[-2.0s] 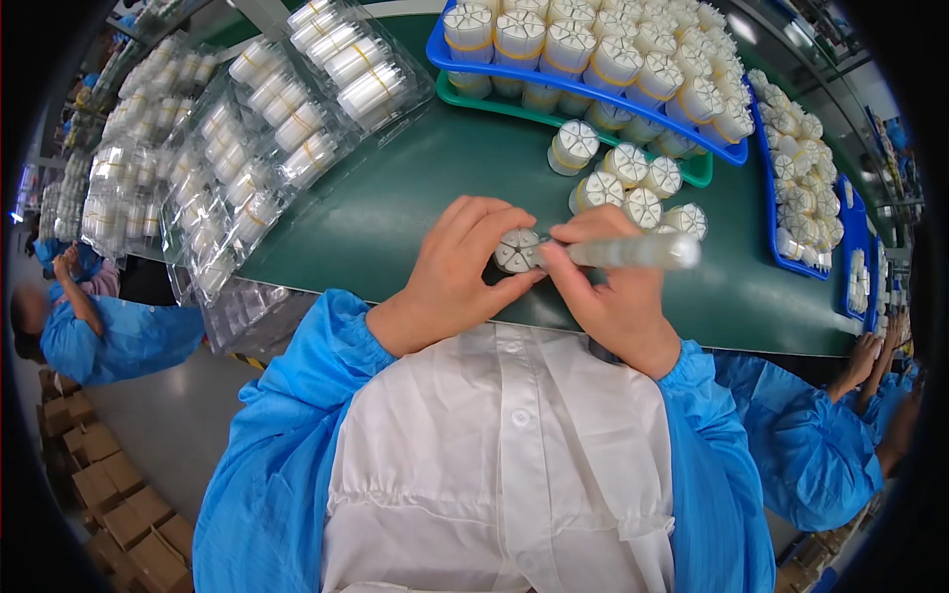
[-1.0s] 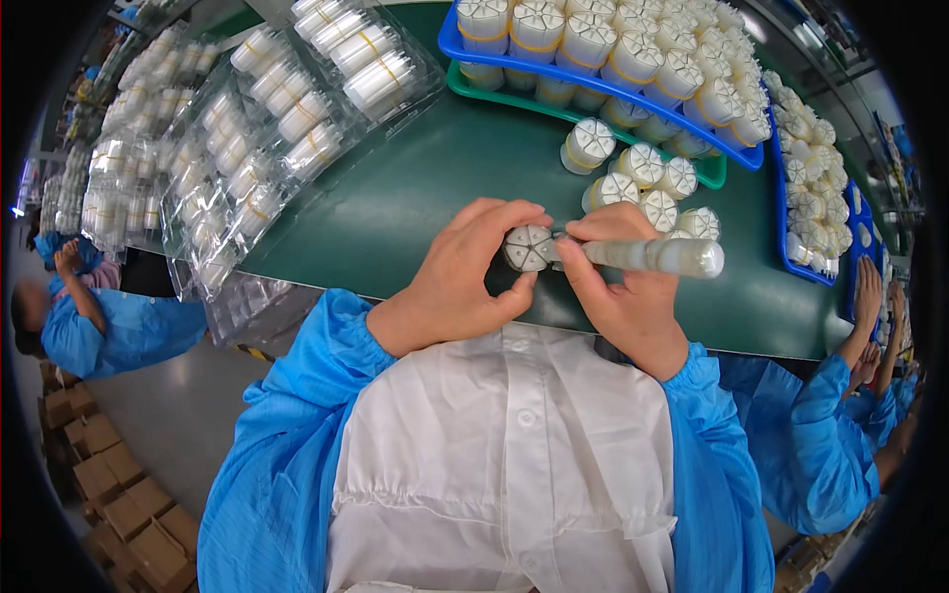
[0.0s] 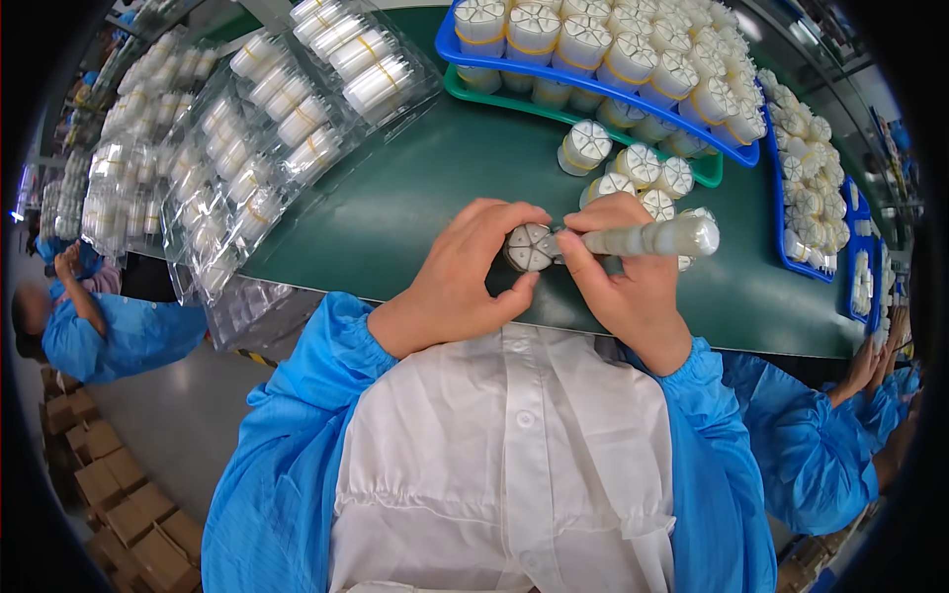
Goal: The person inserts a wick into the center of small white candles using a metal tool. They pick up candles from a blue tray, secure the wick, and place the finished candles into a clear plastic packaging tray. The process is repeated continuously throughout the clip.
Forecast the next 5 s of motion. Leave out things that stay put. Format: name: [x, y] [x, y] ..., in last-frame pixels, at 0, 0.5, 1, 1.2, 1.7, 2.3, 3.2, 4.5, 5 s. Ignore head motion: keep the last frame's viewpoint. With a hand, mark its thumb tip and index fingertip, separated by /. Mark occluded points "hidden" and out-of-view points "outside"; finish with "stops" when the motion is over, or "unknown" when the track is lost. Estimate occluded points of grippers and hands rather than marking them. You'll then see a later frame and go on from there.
metal tool with translucent wrapped handle: [632, 240] [641, 286] [613, 267] [651, 281] [634, 265] [651, 266] [634, 257] [599, 268] [595, 274]
banded white candle bundle: [531, 248] [437, 180] [430, 170] [430, 170] [430, 170] [430, 170] [430, 170] [429, 171] [245, 86]
banded white candle bundle: [584, 148] [584, 148] [549, 178] [526, 253] [539, 266] [538, 257] [538, 260] [405, 195] [228, 104]
left hand: [534, 280]/[541, 218] [447, 183]/[444, 136] [549, 199]/[563, 151] [527, 272]/[542, 223] [540, 284]/[552, 233] [537, 282]/[547, 222] [531, 279]/[546, 210] [448, 194]/[419, 129] [263, 83]/[234, 60]
right hand: [556, 241]/[570, 223] [576, 273]/[590, 259] [564, 267]/[581, 262] [576, 263]/[594, 253] [565, 261]/[581, 246] [571, 255]/[588, 238] [564, 254]/[577, 234] [549, 265]/[560, 256] [547, 270]/[560, 258]

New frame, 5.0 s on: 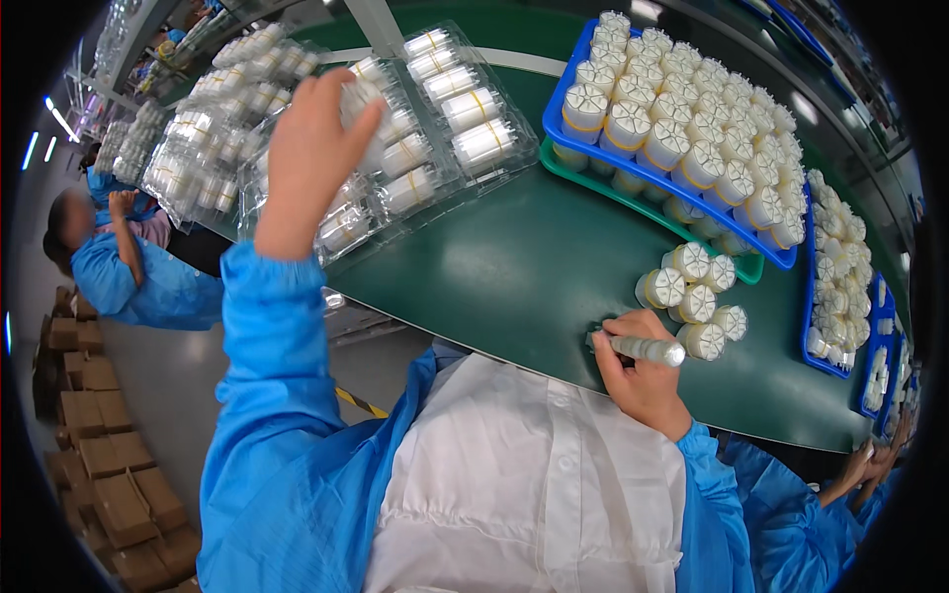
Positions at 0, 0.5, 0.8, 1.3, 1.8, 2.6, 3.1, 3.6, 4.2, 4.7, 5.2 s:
metal tool with translucent wrapped handle: [638, 348] [636, 348] [627, 362] [724, 372] [684, 362] [688, 349] [687, 365] [680, 356] [674, 350] [679, 340] [675, 351]
banded white candle bundle: [660, 289] [660, 289] [660, 289] [623, 318] [607, 332] [603, 330] [595, 326] [594, 331] [591, 325] stops
left hand: [376, 109]/[352, 77] [375, 51]/[359, 45] [590, 255]/[593, 223] [619, 340]/[635, 292] [600, 356]/[621, 311] [604, 356]/[620, 308] [589, 348]/[614, 292] [599, 357]/[614, 309] [581, 348]/[609, 297] [579, 342]/[607, 289] [588, 337]/[608, 294]
right hand: [596, 338]/[610, 329] [597, 337]/[611, 330] [587, 349]/[602, 339] [664, 341]/[685, 331] [632, 340]/[651, 329] [629, 332]/[646, 323] [629, 334]/[645, 326] [620, 332]/[637, 321] [618, 328]/[634, 316] [620, 322]/[635, 312] [627, 328]/[644, 313]

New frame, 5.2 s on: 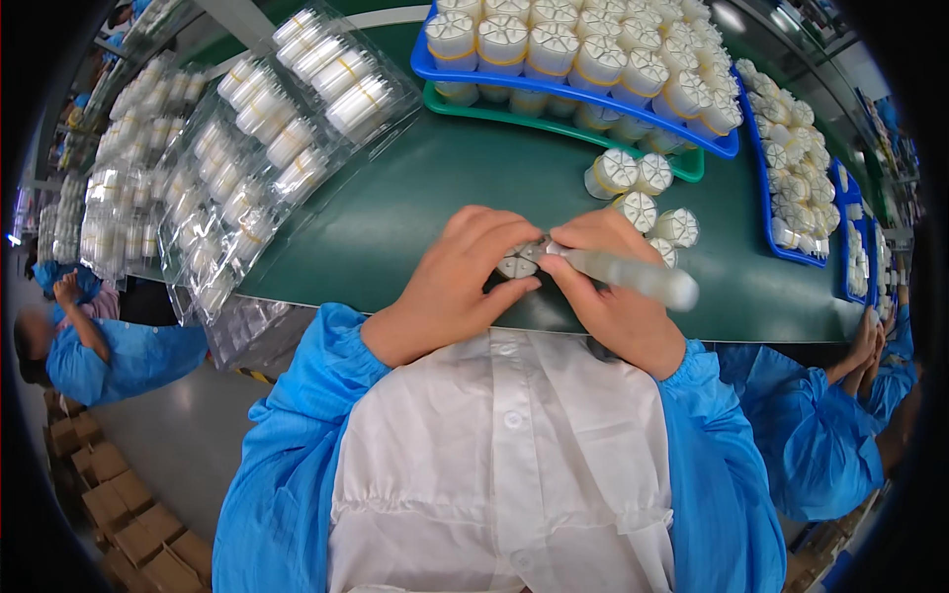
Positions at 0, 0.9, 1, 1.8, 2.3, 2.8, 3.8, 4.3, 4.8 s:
metal tool with translucent wrapped handle: [617, 270] [667, 286] [648, 292] [617, 231] [621, 231] [624, 232] [637, 234] [663, 241] [600, 259]
banded white candle bundle: [517, 259] [438, 195] stops
banded white candle bundle: [660, 254] [623, 282] [594, 283] [531, 247] [527, 250] [528, 250] [527, 248] [515, 262] [402, 218]
left hand: [521, 276]/[528, 225] [606, 305]/[627, 254] [577, 309]/[597, 256] [540, 275]/[527, 220] [527, 275]/[532, 223] [530, 278]/[533, 219] [528, 278]/[531, 210] [522, 284]/[519, 218] [455, 221]/[437, 158]
right hand: [556, 256]/[570, 236] [622, 305]/[624, 277] [601, 315]/[603, 288] [548, 236]/[566, 222] [554, 238]/[572, 223] [556, 237]/[571, 222] [561, 236]/[575, 218] [575, 236]/[589, 220] [545, 263]/[558, 248]

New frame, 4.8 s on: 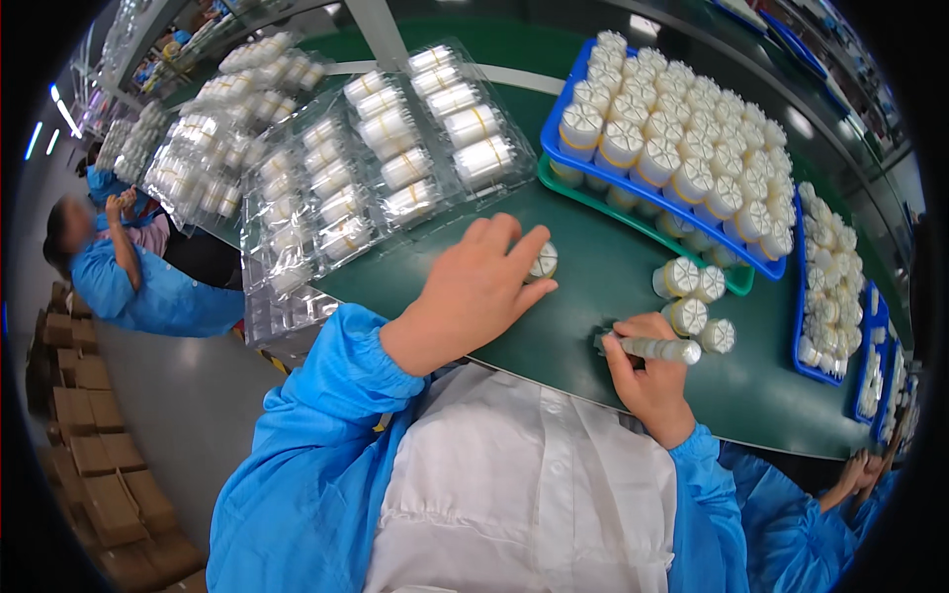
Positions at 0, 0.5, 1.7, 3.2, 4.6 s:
metal tool with translucent wrapped handle: [651, 348] [644, 354] [687, 377] [695, 369] [690, 365]
banded white candle bundle: [538, 259] [367, 144] hidden hidden hidden
banded white candle bundle: [507, 273] [343, 156] hidden hidden hidden
banded white candle bundle: [676, 277] [676, 277] [664, 284] [610, 345] [612, 340]
left hand: [541, 287]/[543, 229] [386, 152]/[365, 123] [655, 309]/[675, 266] [600, 364]/[623, 322] [602, 360]/[627, 305]
right hand: [604, 342]/[619, 332] [601, 347]/[616, 335] [643, 359]/[660, 352] [639, 349]/[657, 337] [637, 348]/[653, 335]

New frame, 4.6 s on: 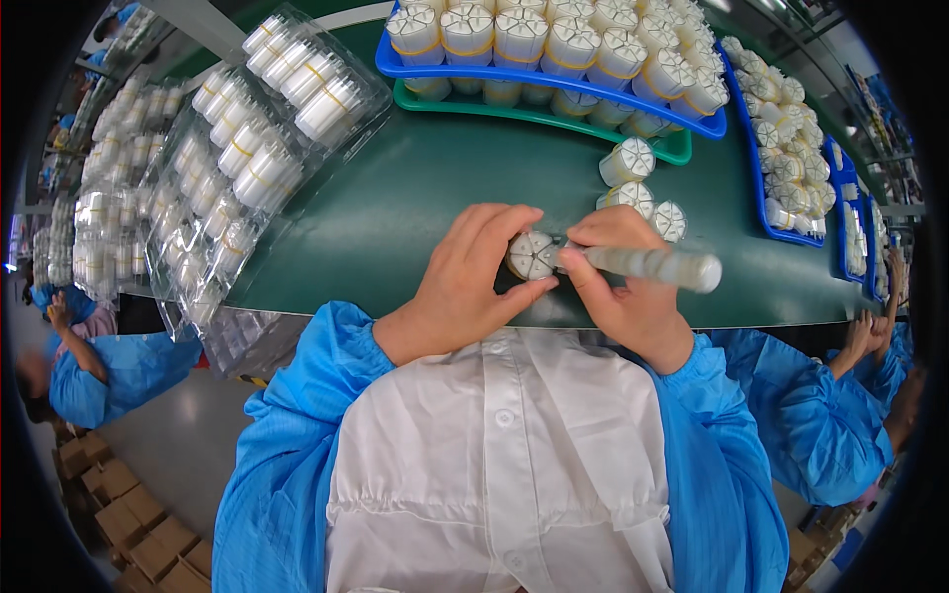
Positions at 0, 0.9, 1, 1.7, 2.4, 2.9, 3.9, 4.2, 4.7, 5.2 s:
metal tool with translucent wrapped handle: [635, 262] [697, 289] [696, 287] [662, 264] [643, 234] [645, 232] [652, 226] [632, 233] [588, 247] [598, 241]
banded white candle bundle: [532, 255] [425, 196] [425, 196] [425, 196] [425, 196] [425, 196] [425, 196] [425, 196] [425, 196] [381, 196]
banded white candle bundle: [627, 202] [627, 202] [627, 202] [542, 257] [534, 247] [534, 246] [534, 244] [535, 245] [387, 241] [357, 225]
left hand: [533, 279]/[537, 210] [529, 213]/[536, 157] [570, 228]/[582, 170] [542, 282]/[559, 230] [538, 276]/[541, 215] [533, 275]/[541, 207] [528, 272]/[540, 205] [538, 270]/[546, 204] [417, 250]/[373, 179] [393, 212]/[363, 167]
right hand: [564, 257]/[577, 238] [638, 272]/[653, 262] [637, 271]/[651, 261] [582, 254]/[598, 235] [570, 234]/[582, 218] [569, 234]/[583, 216] [572, 229]/[585, 210] [562, 235]/[570, 217] [525, 255]/[538, 238] [541, 247]/[548, 233]

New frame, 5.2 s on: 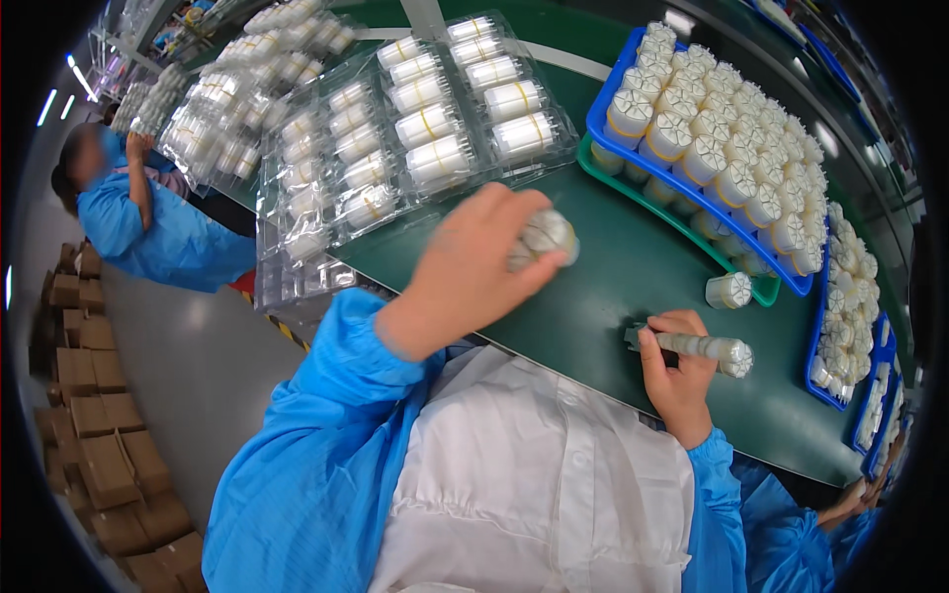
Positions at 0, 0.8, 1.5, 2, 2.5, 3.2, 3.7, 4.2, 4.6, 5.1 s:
metal tool with translucent wrapped handle: [687, 344] [685, 353] [766, 411] [728, 332] [741, 342] [695, 302] [703, 300] [707, 303] [716, 304] [724, 304]
banded white candle bundle: [728, 291] [728, 291] [727, 289] [635, 272] [613, 283] [609, 304] [613, 301] stops
banded white candle bundle: [733, 359] [733, 359] [733, 359] [719, 284] [722, 276] stops
left hand: [549, 252]/[544, 203] [339, 140]/[340, 134] [716, 313]/[744, 275] [631, 294]/[657, 255] [615, 310]/[629, 258] [612, 331]/[621, 279] [609, 329]/[631, 280] [609, 326]/[634, 275] [602, 323]/[633, 266] [603, 323]/[631, 261]
right hand: [641, 331]/[652, 322] [638, 339]/[651, 329] [729, 395]/[742, 383] [687, 321]/[723, 273] [698, 324]/[709, 307] [640, 301]/[652, 289] [647, 296]/[657, 285] [649, 296]/[657, 284] [658, 293]/[669, 279] [663, 292]/[672, 279]

